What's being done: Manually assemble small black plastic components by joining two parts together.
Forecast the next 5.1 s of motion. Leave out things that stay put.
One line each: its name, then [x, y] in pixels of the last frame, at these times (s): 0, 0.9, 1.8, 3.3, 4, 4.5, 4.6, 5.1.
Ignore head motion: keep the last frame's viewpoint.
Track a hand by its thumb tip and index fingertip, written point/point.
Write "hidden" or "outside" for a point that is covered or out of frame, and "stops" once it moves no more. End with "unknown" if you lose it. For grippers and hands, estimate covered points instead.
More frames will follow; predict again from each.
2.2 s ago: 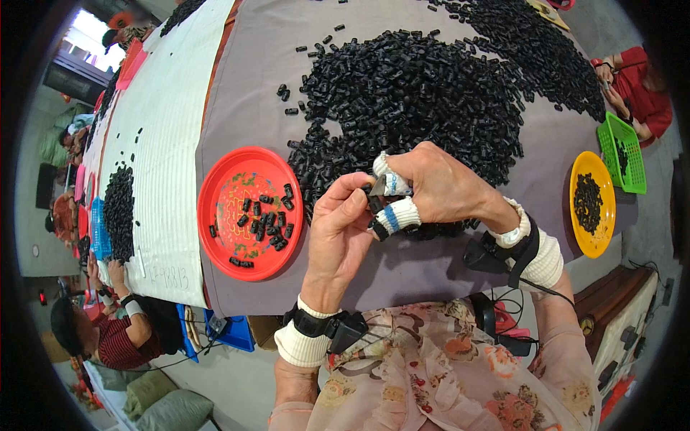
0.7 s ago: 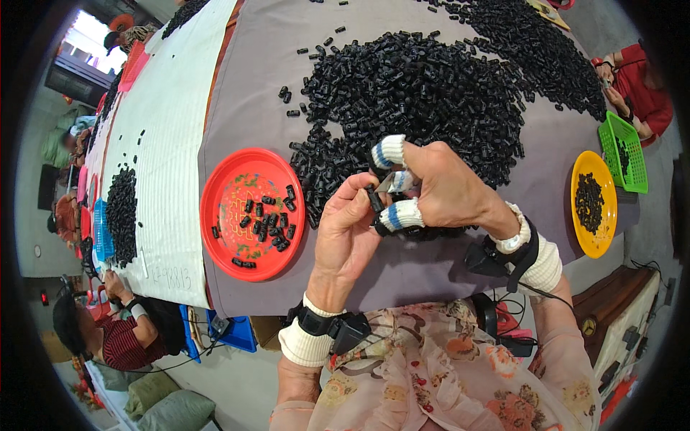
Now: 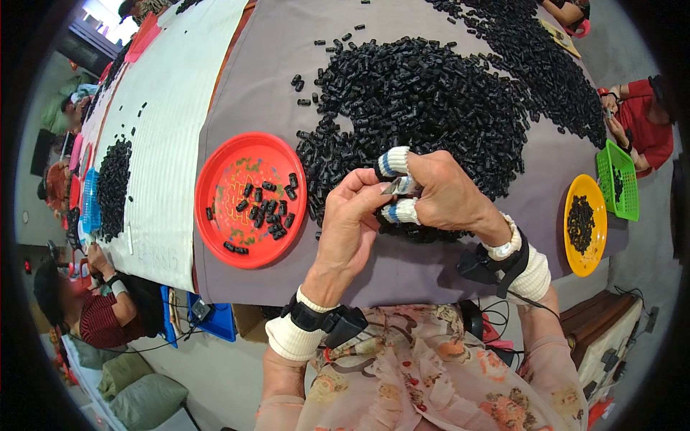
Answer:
small trimming knife with wrapped handle: [400, 186] [395, 167] [439, 154] [415, 200] [410, 163] stops
small black plastic component: [386, 196] [332, 186] [253, 158] stops
small black plastic component: hidden hidden hidden [340, 179] [375, 176] stops
left hand: [383, 189]/[380, 175] [317, 189]/[321, 172] [373, 184]/[361, 181] [321, 172]/[337, 158] [366, 177]/[372, 156] [371, 181]/[372, 155] [369, 178]/[372, 154] [367, 179]/[368, 149]
right hand: [391, 206]/[393, 178] [377, 186]/[377, 164] [428, 172]/[428, 161] [400, 233]/[393, 204] [386, 196]/[392, 168] [384, 193]/[391, 164] [384, 194]/[389, 163] [381, 187]/[386, 158]

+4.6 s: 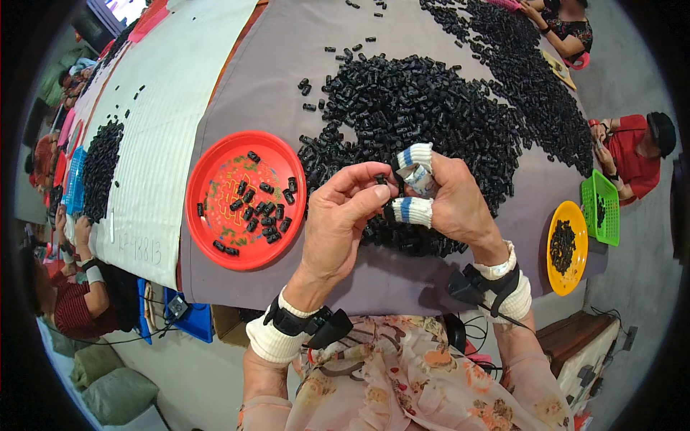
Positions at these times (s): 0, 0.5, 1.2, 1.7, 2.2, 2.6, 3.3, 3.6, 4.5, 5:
small trimming knife with wrapped handle: [418, 180] [415, 180] [411, 185] [412, 190] [414, 191] [413, 192] [415, 188] [417, 188] [423, 179] [461, 160]
left hand: [382, 191]/[385, 167] [379, 191]/[380, 162] [379, 196]/[378, 165] [386, 198]/[382, 170] [388, 197]/[384, 172] [387, 202]/[385, 172] [388, 193]/[383, 170] [385, 193]/[385, 174] [355, 187]/[354, 172] [373, 197]/[368, 188]
right hand: [393, 207]/[401, 178] [391, 200]/[397, 172] [393, 211]/[393, 182] [398, 209]/[397, 186] [395, 211]/[396, 183] [393, 212]/[394, 185] [391, 211]/[393, 180] [392, 212]/[395, 181] [399, 202]/[396, 177] [456, 170]/[450, 172]

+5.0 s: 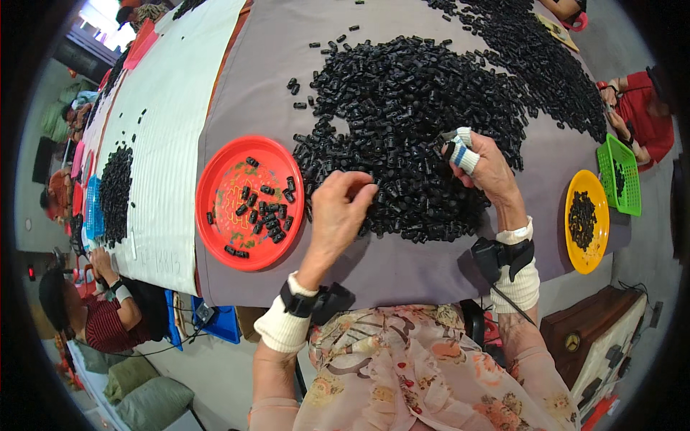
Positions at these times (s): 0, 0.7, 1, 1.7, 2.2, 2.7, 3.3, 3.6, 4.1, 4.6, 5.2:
small trimming knife with wrapped handle: [456, 138] [446, 124] [417, 144] [424, 94] [451, 110] [411, 165] [404, 175] [400, 174] [407, 166] [395, 174] [395, 177]
left hand: [369, 187]/[363, 179] [385, 189]/[377, 178] [374, 182]/[376, 171] [359, 178]/[372, 168] [368, 180]/[382, 165] [359, 182]/[371, 164] [376, 185]/[371, 158] [378, 188]/[373, 160] [355, 180]/[365, 158] [364, 184]/[372, 166] [367, 180]/[376, 166]
right hand: [452, 149]/[447, 152] [445, 138]/[441, 143] [423, 162]/[412, 163] [418, 105]/[409, 113] [453, 92]/[434, 97] [391, 201]/[394, 167] [385, 200]/[387, 167] [387, 200]/[387, 169] [387, 190]/[395, 158] [383, 211]/[398, 181] [384, 213]/[408, 181]

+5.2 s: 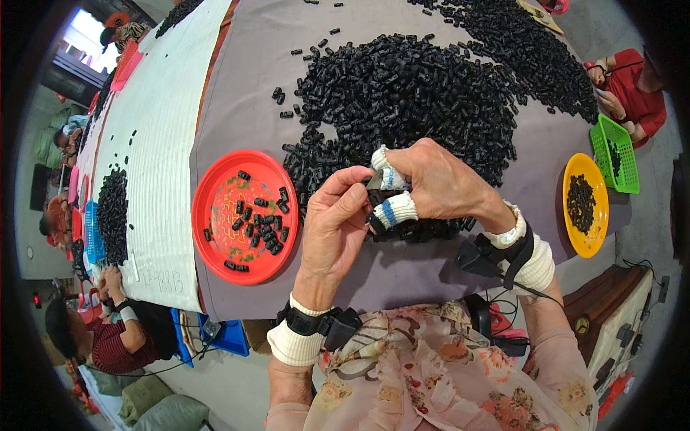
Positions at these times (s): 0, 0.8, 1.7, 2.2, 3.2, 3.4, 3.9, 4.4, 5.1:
small trimming knife with wrapped handle: [384, 179] [379, 185] [381, 182] [377, 193] [377, 187] stops
right hand: [376, 216]/[398, 182] [371, 213]/[391, 187] [369, 222]/[395, 189] [369, 222]/[389, 194] [370, 217]/[392, 191] [370, 216]/[393, 184] stops

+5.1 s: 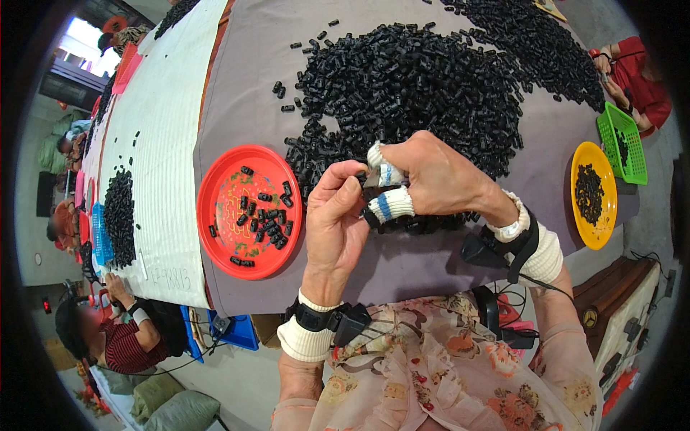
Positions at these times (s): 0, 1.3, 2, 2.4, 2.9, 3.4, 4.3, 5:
small trimming knife with wrapped handle: [382, 176] [384, 172] [392, 166] [392, 163] [394, 156] [435, 110] [408, 150] [402, 158]
left hand: [352, 180]/[357, 164] [367, 190]/[355, 157] [357, 179]/[355, 157] [358, 178]/[358, 157] [322, 182]/[320, 165] [344, 177]/[342, 172] [376, 183]/[368, 170] [370, 184]/[359, 159]
right hand: [375, 209]/[392, 177] [376, 198]/[372, 169] [377, 199]/[371, 163] [377, 194]/[374, 161] [377, 183]/[372, 150] [438, 126]/[431, 131] [401, 172]/[392, 157] [383, 183]/[380, 164]

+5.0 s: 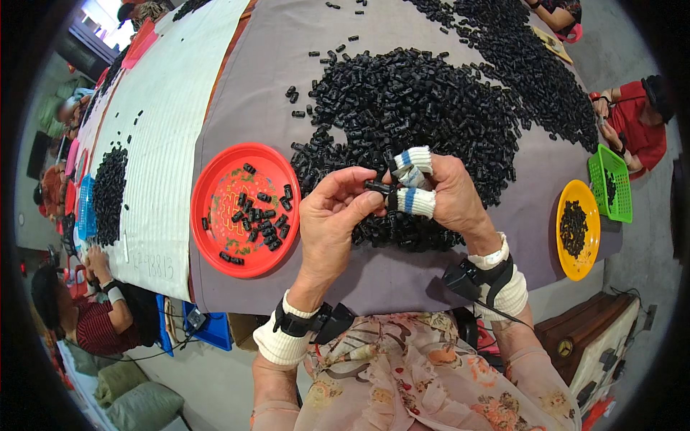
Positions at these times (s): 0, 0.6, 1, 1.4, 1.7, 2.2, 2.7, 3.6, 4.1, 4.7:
small trimming knife with wrapped handle: [410, 176] [408, 183] [407, 179] [404, 173] [395, 178] [392, 183] [389, 186] [386, 197] stops
small black plastic component: [378, 187] [384, 188] [376, 183] [367, 183] [373, 189] [377, 194] [376, 196] [373, 199] [373, 203] [375, 206]
left hand: [377, 196]/[369, 172] [374, 185]/[375, 168] [358, 182]/[369, 167] [349, 179]/[360, 162] [357, 182]/[368, 166] [362, 185]/[372, 169] [364, 186]/[372, 170] [362, 189]/[370, 176] stops
right hand: [390, 196]/[389, 179] [392, 200]/[390, 176] [386, 199]/[387, 176] [380, 205]/[390, 177] [374, 217]/[390, 184] [376, 221]/[397, 188] [372, 218]/[399, 190] [374, 223]/[395, 200] [375, 231]/[389, 198] [375, 225]/[396, 200]

